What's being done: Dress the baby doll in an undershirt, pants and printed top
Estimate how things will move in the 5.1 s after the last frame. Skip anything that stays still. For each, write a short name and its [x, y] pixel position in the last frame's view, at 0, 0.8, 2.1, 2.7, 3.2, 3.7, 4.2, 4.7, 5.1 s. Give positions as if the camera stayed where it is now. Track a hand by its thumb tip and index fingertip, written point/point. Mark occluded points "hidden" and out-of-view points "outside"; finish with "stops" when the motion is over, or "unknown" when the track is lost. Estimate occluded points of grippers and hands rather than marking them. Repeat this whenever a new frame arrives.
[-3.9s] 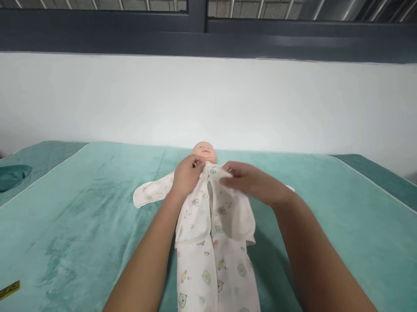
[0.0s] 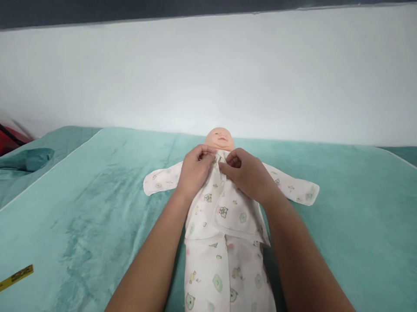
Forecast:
left hand: [213, 156]/[217, 154] [219, 162]/[217, 166] [220, 168]/[217, 165] [221, 170]/[216, 163] [212, 165]/[223, 154] [211, 164]/[221, 154] [211, 163]/[224, 154] [210, 163]/[222, 158] [210, 161]/[219, 153]
right hand: [223, 166]/[229, 168] [223, 162]/[227, 169] [219, 177]/[222, 169] [217, 177]/[217, 172] [231, 158]/[224, 157] [233, 159]/[224, 159] [229, 159]/[218, 156] stops

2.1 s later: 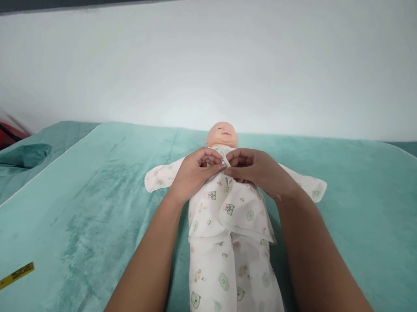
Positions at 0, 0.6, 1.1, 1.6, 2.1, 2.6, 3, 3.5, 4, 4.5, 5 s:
left hand: [225, 165]/[222, 161] [226, 166]/[221, 159] [216, 161]/[228, 149] [215, 160]/[226, 150] [216, 159]/[228, 150] [214, 159]/[226, 154] [214, 157]/[223, 149] [210, 155]/[218, 152] [221, 162]/[224, 160] [219, 175]/[220, 178] [224, 186]/[225, 188]
right hand: [225, 174]/[226, 165] [222, 174]/[222, 169] [236, 154]/[229, 153] [238, 155]/[228, 154] [233, 154]/[222, 152] [235, 155]/[226, 151] [235, 156]/[224, 151] [242, 158]/[230, 162] [243, 161]/[227, 163] [222, 181]/[232, 184] [234, 186]/[235, 194]

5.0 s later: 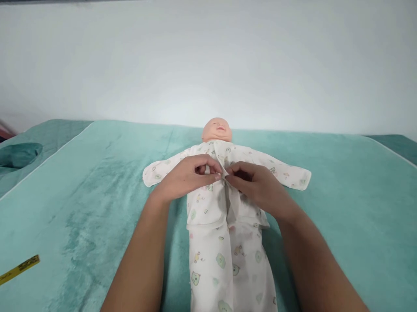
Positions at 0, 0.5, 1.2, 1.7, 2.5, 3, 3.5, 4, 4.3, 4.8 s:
left hand: [220, 175]/[220, 178] [224, 182]/[221, 185] [226, 182]/[222, 183] [226, 179]/[221, 182] [227, 177]/[224, 177] [225, 178]/[224, 175] [222, 180]/[222, 175] [217, 180]/[218, 173] [221, 179]/[219, 174] [221, 178]/[221, 180]
right hand: [229, 175]/[230, 183] [231, 171]/[235, 181] [229, 175]/[233, 184] [229, 175]/[235, 186] [229, 179]/[230, 187] [224, 186]/[228, 180] stops

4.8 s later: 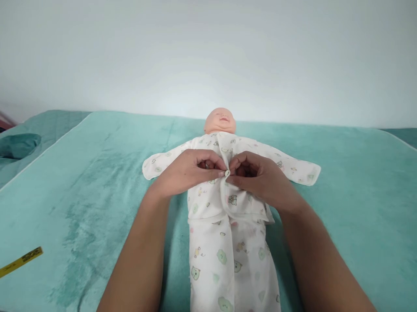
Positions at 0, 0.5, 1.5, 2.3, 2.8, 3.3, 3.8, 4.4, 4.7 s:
left hand: [225, 172]/[224, 174] [224, 173]/[220, 178] [228, 167]/[225, 169] [221, 175]/[225, 172] [224, 173]/[225, 172] [222, 173]/[224, 172] [225, 174]/[224, 173] [206, 180]/[213, 174] [185, 227]/[191, 214]
right hand: [229, 179]/[231, 173] [229, 177]/[230, 175] [229, 171]/[230, 172] [228, 172]/[230, 173] [229, 172]/[230, 173] [229, 173]/[231, 173] [229, 173]/[230, 173] [237, 191]/[237, 187] [263, 234]/[265, 211]

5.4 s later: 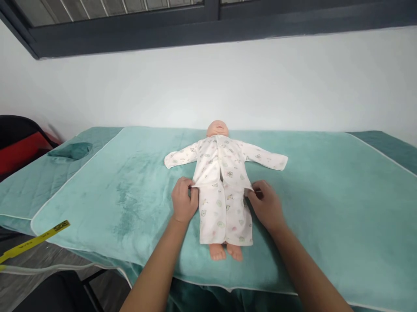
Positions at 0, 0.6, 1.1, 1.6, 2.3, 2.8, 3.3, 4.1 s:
left hand: [192, 189]/[195, 188] [198, 189]/[198, 191] [196, 175]/[196, 180] unknown
right hand: [250, 191]/[253, 194] [238, 177]/[236, 165] [228, 150]/[228, 142] [241, 161]/[242, 170] [247, 166]/[248, 175] [242, 160]/[239, 150] [278, 162]/[281, 157] [278, 157]/[281, 160]

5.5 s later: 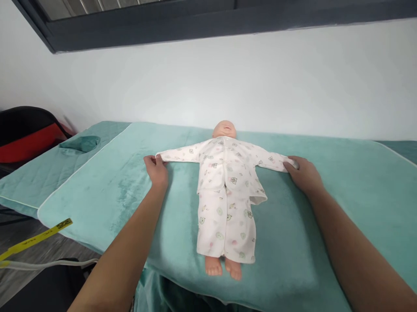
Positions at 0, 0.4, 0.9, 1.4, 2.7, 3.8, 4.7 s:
left hand: [158, 156]/[157, 159] [161, 158]/[159, 157] [161, 157]/[160, 154] [161, 162]/[160, 155] [163, 172]/[171, 158] [217, 270]/[221, 252] [209, 267]/[212, 280]
right hand: [287, 164]/[287, 159] [286, 164]/[287, 160] [286, 163]/[286, 160] [286, 163]/[286, 160] [286, 165]/[284, 159] [251, 269]/[245, 264] [244, 283]/[240, 279]

